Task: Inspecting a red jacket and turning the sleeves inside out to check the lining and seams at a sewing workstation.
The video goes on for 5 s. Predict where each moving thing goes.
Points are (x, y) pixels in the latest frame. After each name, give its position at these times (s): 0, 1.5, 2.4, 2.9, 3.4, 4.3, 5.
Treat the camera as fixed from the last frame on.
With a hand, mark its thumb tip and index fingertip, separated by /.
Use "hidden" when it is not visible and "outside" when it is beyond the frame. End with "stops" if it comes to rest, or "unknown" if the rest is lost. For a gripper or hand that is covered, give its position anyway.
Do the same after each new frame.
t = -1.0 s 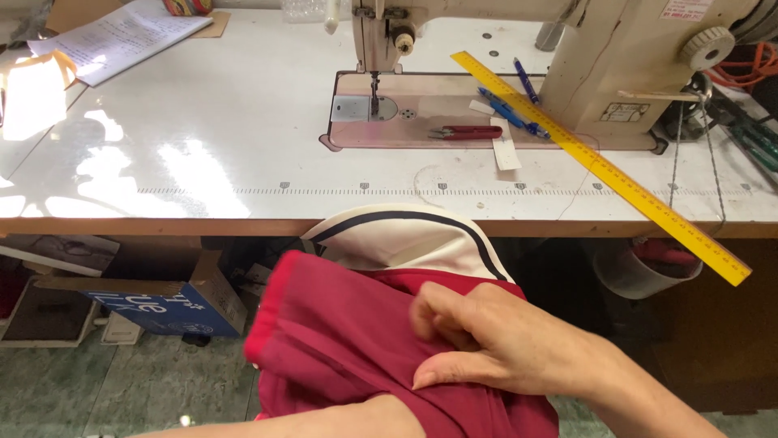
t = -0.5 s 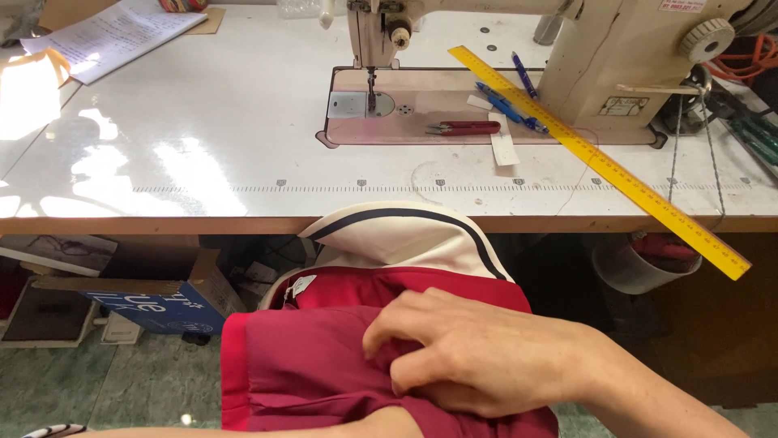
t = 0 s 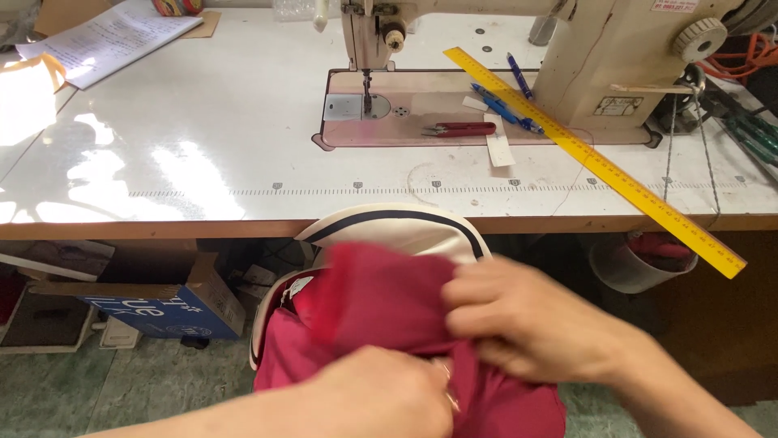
red jacket with white collar: (395, 335) (539, 303) (403, 315) (431, 323) (561, 300) (438, 354) (406, 360)
left hand: (424, 396)/(420, 404) (673, 171)/(595, 171) (456, 313)/(446, 327) (498, 309)/(482, 319) outside/(710, 306) (524, 365)/(510, 367) (477, 345)/(469, 352)

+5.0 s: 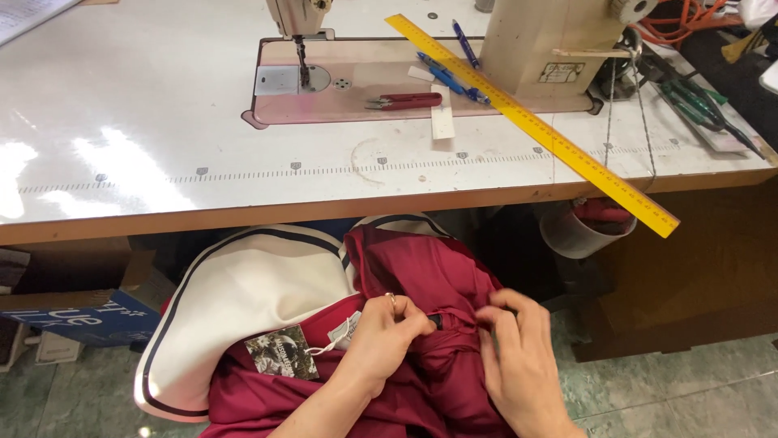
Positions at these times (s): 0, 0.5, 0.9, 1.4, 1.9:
left hand: (431, 325)/(422, 333) (433, 325)/(420, 337) (418, 334)/(394, 344) (411, 365)/(394, 369) (352, 318)/(338, 329)
right hand: (482, 329)/(479, 321) (435, 365)/(444, 353) (460, 381)/(468, 379) (434, 320)/(466, 297) (431, 291)/(451, 310)

